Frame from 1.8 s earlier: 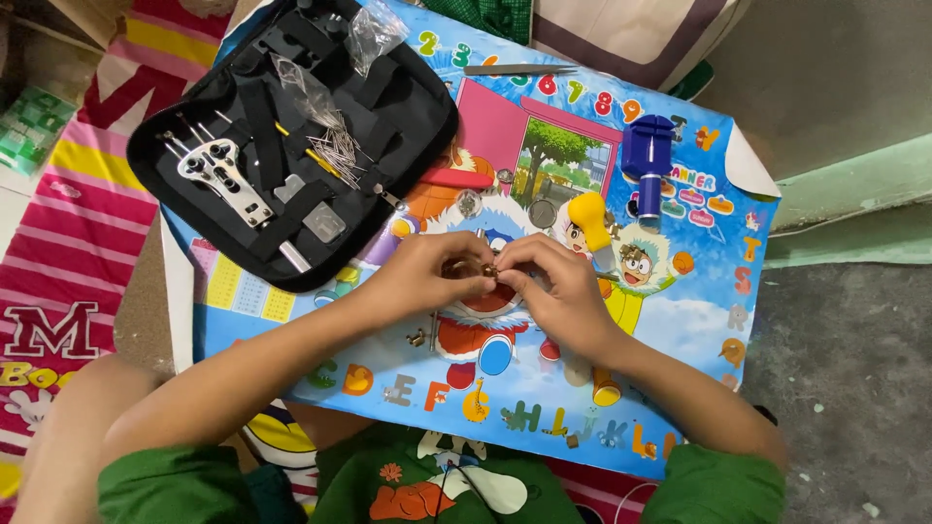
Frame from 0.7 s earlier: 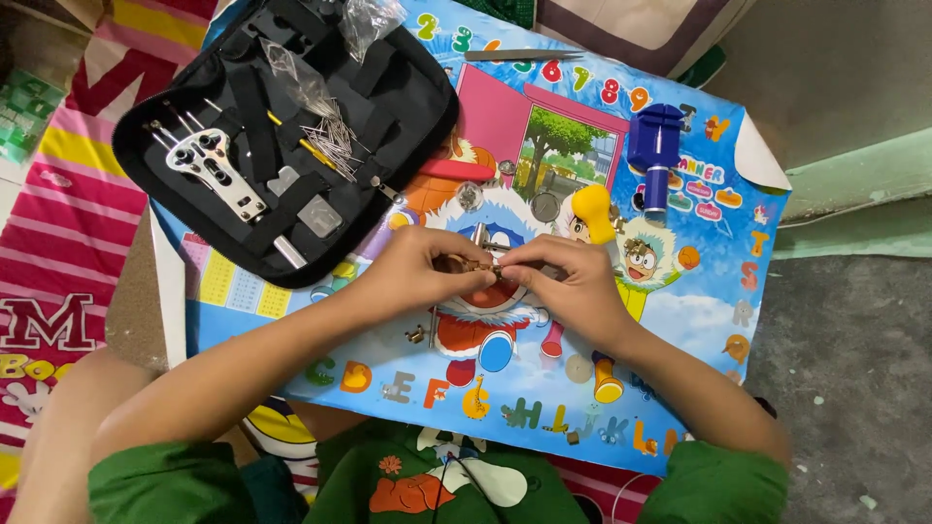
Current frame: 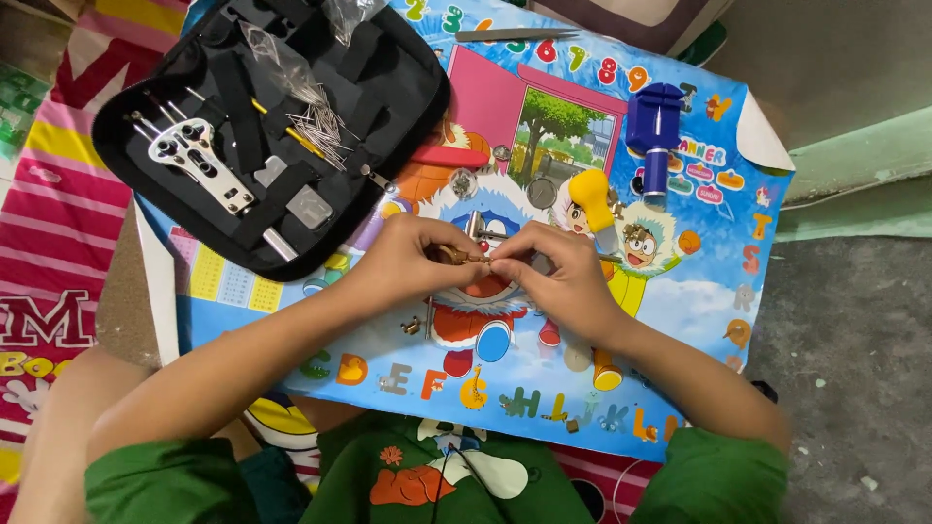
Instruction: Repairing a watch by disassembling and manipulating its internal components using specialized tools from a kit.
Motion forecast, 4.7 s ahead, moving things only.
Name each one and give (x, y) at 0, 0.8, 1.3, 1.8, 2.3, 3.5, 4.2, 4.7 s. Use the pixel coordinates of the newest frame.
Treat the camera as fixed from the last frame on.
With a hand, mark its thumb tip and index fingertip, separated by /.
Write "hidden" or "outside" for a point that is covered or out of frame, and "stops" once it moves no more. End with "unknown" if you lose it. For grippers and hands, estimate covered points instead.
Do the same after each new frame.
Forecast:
gold metal-link wristwatch: (459, 256) (432, 239) (419, 220) (427, 229) (445, 251) (448, 279) stops
left hand: (479, 276)/(485, 267) (462, 257)/(468, 256) (449, 235)/(457, 232) (462, 244)/(469, 241) (480, 267)/(474, 264) (480, 289)/(470, 295) (489, 290)/(469, 293) (479, 283)/(467, 288)
right hand: (496, 262)/(489, 256) (523, 226)/(525, 220) (497, 276)/(501, 269) (513, 277)/(503, 275) (516, 241)/(504, 246) (487, 273)/(482, 281) (482, 281)/(478, 284) (483, 287)/(477, 279)

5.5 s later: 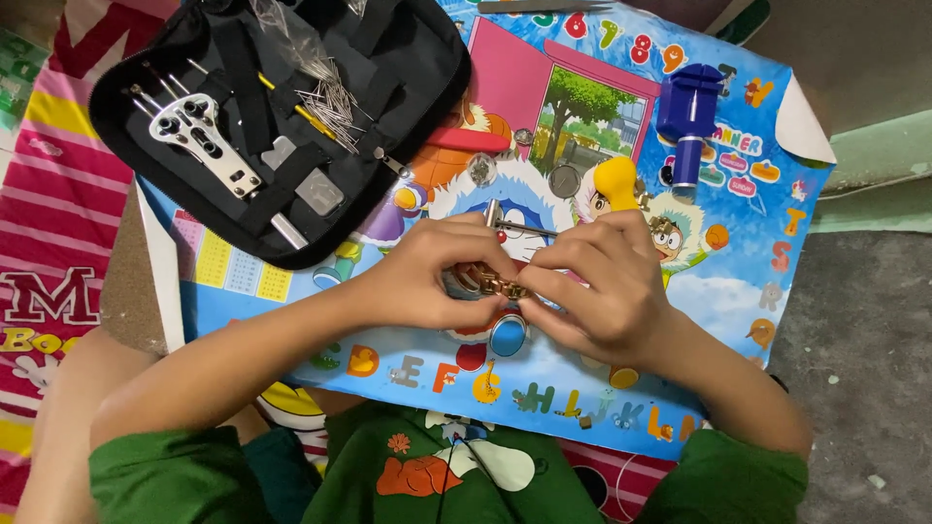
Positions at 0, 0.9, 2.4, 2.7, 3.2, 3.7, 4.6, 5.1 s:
gold metal-link wristwatch: (486, 281) (485, 274) (478, 310) stops
left hand: (508, 297)/(516, 288) (509, 283)/(515, 274) (503, 320)/(488, 335) (502, 323)/(491, 335) (502, 312)/(487, 324) (494, 307)/(490, 315) (477, 305)/(493, 315) (484, 307)/(499, 317)
right hand: (515, 280)/(521, 281) (522, 281)/(516, 275) (520, 333)/(525, 340) (520, 342)/(527, 342) (517, 329)/(525, 326) (524, 330)/(533, 326) (531, 328)/(534, 332) (532, 328)/(535, 332)

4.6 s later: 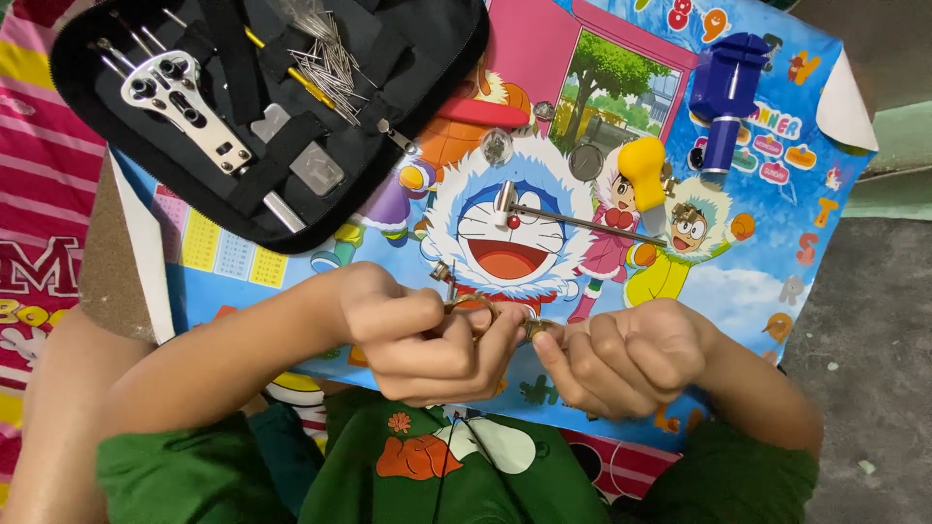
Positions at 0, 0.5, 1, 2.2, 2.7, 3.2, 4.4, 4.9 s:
gold metal-link wristwatch: (488, 307) (490, 307) (490, 294) (506, 233) (472, 214) (469, 198) (460, 201) (458, 200)
small metal watchmaker's hammer: (578, 223) (578, 223) (578, 223) (578, 223) (564, 214) (556, 217) (543, 228) (530, 218)
left hand: (489, 313)/(504, 319) (497, 315)/(511, 321) (513, 313)/(516, 309) (508, 241)/(496, 239) (497, 206)/(485, 206) (468, 197)/(466, 189) (468, 200)/(462, 194) (468, 200)/(461, 194)
right hand: (541, 327)/(544, 331) (542, 326)/(546, 331) (541, 326)/(547, 325) (538, 241)/(533, 229) (556, 214)/(568, 206) (558, 220)/(556, 208) (577, 226)/(540, 201) (553, 227)/(528, 212)

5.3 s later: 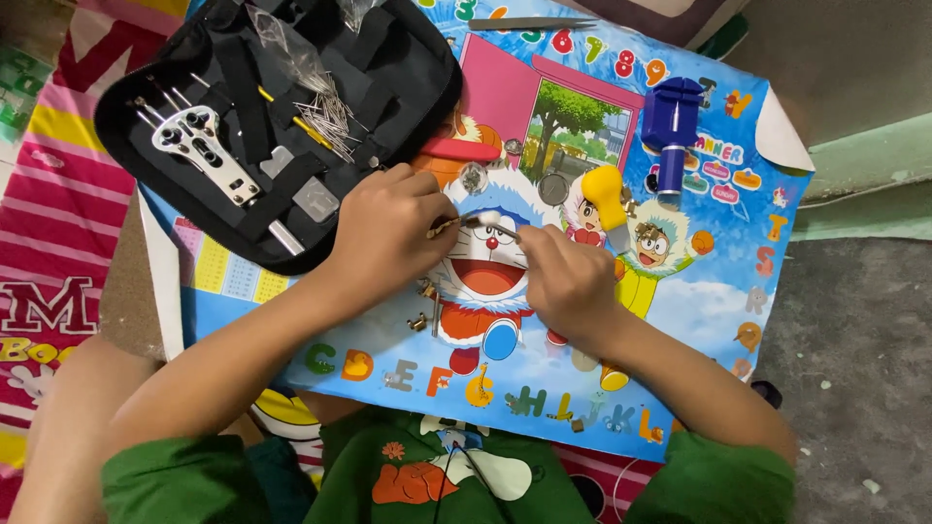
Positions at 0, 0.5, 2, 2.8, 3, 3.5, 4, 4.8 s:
gold metal-link wristwatch: (441, 226) (445, 226) (442, 227) (452, 218) (454, 220) (484, 258) (487, 242) (482, 246)
small metal watchmaker's hammer: (513, 234) (503, 227) (513, 231) (511, 213) stops
left hand: (452, 225)/(445, 219) (456, 227)/(445, 221) (455, 229)/(446, 221) (466, 208)/(471, 210) (470, 213)/(472, 212) (499, 264)/(500, 258) (483, 249)/(481, 240) (486, 254)/(487, 243)
right hand: (534, 238)/(518, 241) (523, 238)/(507, 238) (531, 239)/(509, 218) (528, 226)/(517, 211) (522, 225)/(515, 210) (511, 261)/(501, 250) (511, 242)/(505, 251) (500, 248)/(496, 247)

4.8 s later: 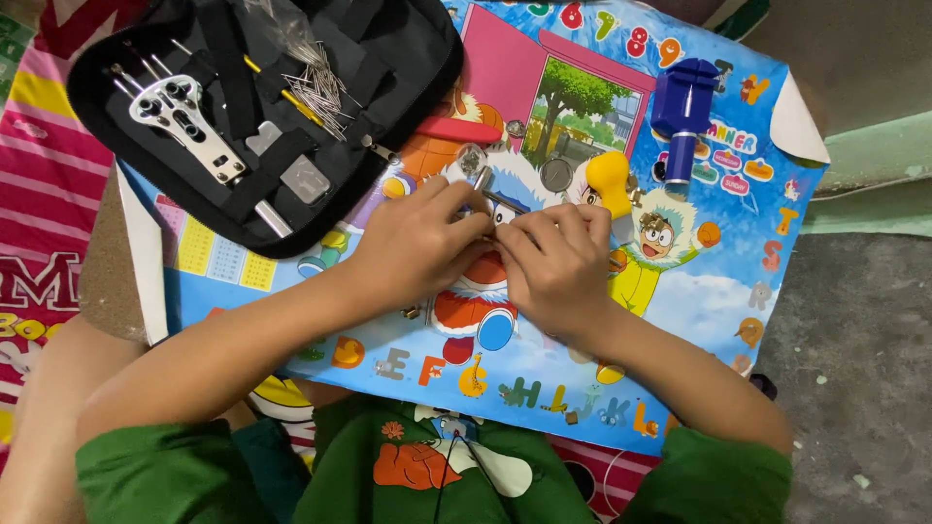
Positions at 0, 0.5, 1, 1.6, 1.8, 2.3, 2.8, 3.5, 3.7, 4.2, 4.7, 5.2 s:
gold metal-link wristwatch: (481, 233) (474, 228) (447, 198) (451, 197) (451, 195) stops
small metal watchmaker's hammer: (515, 205) (515, 205) (528, 196) (506, 202) (507, 203) (499, 207) (500, 207) (488, 215) (496, 209) (487, 208) (501, 197) (497, 211)
left hand: (485, 241)/(487, 230) (479, 232)/(474, 226) (450, 196)/(439, 197) (457, 196)/(446, 195) stops
right hand: (500, 235)/(495, 234) (501, 228)/(500, 224) (544, 215)/(546, 197) (529, 217)/(521, 207) (527, 217)/(520, 212) (526, 222)/(511, 209) (530, 219)/(507, 205) (523, 225)/(497, 203) (527, 217)/(501, 199) (521, 220)/(499, 203) (525, 209)/(508, 191) (523, 217)/(503, 199)

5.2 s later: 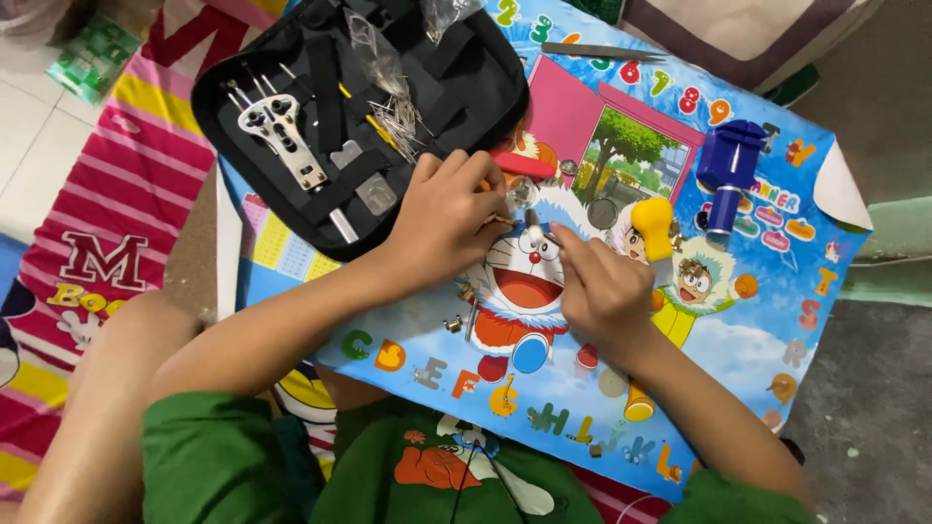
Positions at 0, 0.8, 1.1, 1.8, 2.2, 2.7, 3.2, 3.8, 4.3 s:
small metal watchmaker's hammer: (550, 240) (551, 237) (541, 245) (547, 241) (550, 246) (539, 247) (539, 242) (555, 226) (536, 227)
right hand: (569, 249)/(553, 230) (570, 248)/(554, 229) (559, 253)/(547, 229) (562, 253)/(545, 238) (568, 255)/(551, 237) (554, 254)/(543, 236) (557, 254)/(545, 234) (568, 237)/(556, 221) (548, 254)/(543, 224)

